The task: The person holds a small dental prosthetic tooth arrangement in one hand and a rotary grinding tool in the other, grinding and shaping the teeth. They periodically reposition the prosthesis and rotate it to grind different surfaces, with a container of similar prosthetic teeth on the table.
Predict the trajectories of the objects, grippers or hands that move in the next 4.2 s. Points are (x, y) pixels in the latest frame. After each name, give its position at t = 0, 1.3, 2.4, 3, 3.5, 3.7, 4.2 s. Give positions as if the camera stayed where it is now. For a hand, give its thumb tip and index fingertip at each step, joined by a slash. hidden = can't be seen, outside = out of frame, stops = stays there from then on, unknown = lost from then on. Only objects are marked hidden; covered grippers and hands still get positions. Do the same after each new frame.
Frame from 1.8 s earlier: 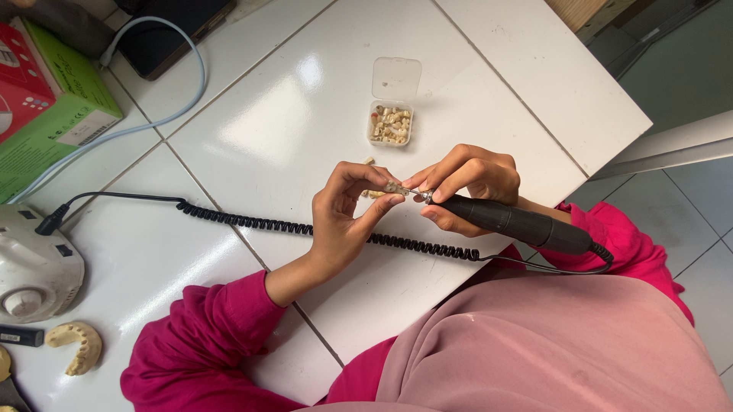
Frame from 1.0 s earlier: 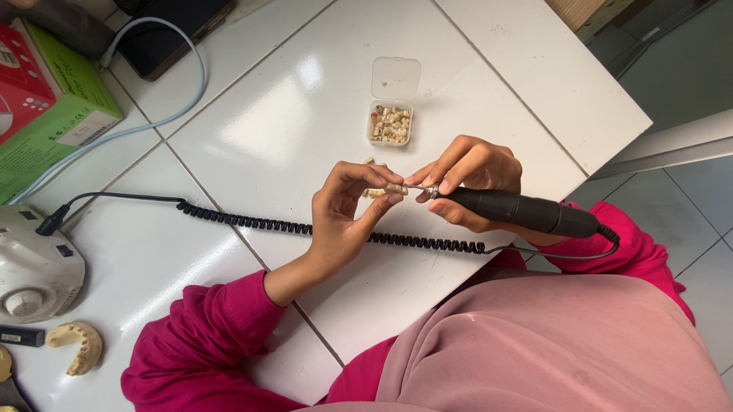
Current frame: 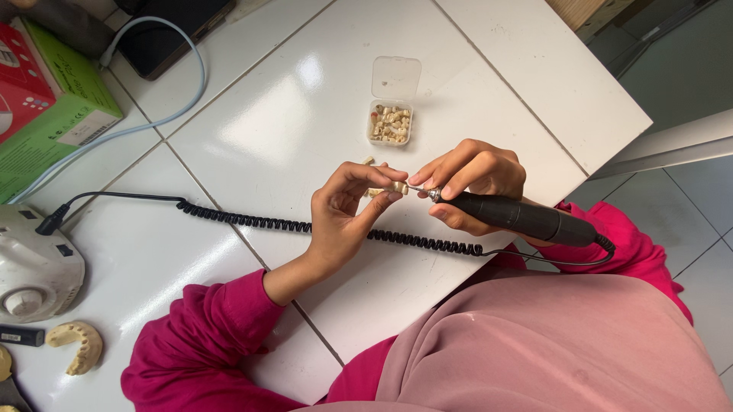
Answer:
left hand: (392, 195)/(385, 180) (393, 193)/(394, 175) (395, 198)/(400, 177) (399, 205)/(401, 173) (397, 207)/(385, 187) stops

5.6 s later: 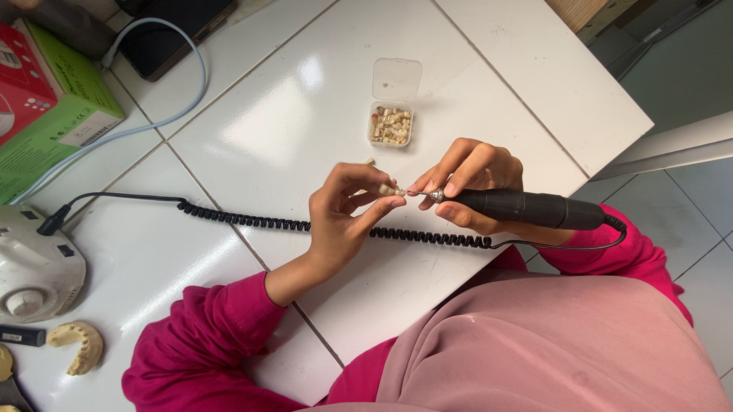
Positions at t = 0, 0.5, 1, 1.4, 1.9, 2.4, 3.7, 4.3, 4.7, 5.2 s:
right hand: (441, 207)/(453, 184) (434, 207)/(445, 187) (431, 203)/(445, 183) (432, 201)/(446, 182) stops

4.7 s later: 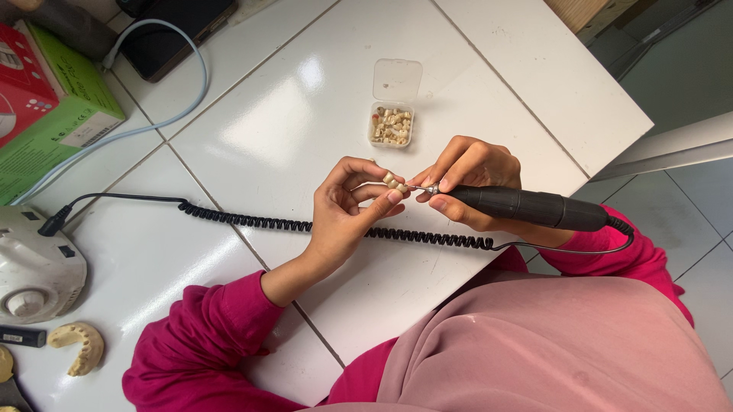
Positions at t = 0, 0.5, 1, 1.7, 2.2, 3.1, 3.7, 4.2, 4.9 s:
right hand: (431, 198)/(445, 182) (430, 198)/(443, 183) (430, 199)/(443, 184) (429, 198)/(443, 183) (429, 197)/(443, 182) (428, 197)/(442, 181) (427, 198)/(441, 183) (429, 196)/(443, 181) (444, 192)/(457, 169)

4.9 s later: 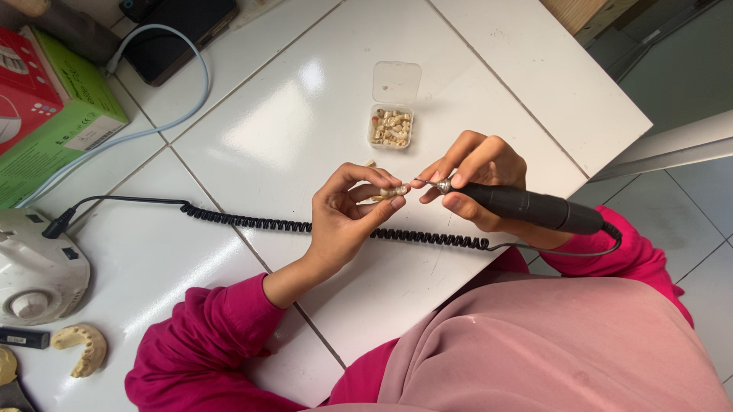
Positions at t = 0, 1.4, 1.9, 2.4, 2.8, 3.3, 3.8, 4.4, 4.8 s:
black rotary grinding handpiece: (522, 205) (522, 217) (511, 225) (525, 209) (527, 199) stops
left hand: (395, 201)/(384, 183) (398, 206)/(395, 181) (400, 202)/(402, 173) (396, 201)/(392, 179) stops
right hand: (444, 194)/(457, 170) (447, 209)/(462, 181) (435, 225)/(447, 198) (438, 196)/(450, 187) stops

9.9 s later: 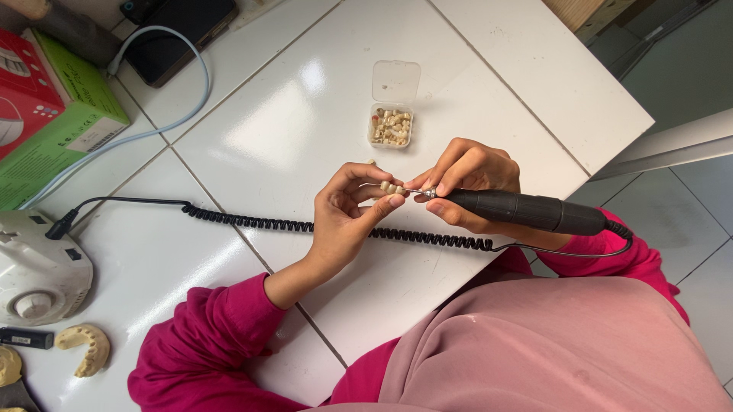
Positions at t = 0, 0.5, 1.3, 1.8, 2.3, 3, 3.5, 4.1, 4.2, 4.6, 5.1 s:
right hand: (427, 201)/(442, 185) (430, 198)/(441, 183) (429, 199)/(441, 182) (429, 197)/(442, 184) (427, 199)/(440, 185) (426, 199)/(439, 185) (428, 198)/(440, 183) (425, 200)/(440, 184) (425, 201)/(440, 185) (424, 202)/(438, 187) (441, 194)/(453, 171)

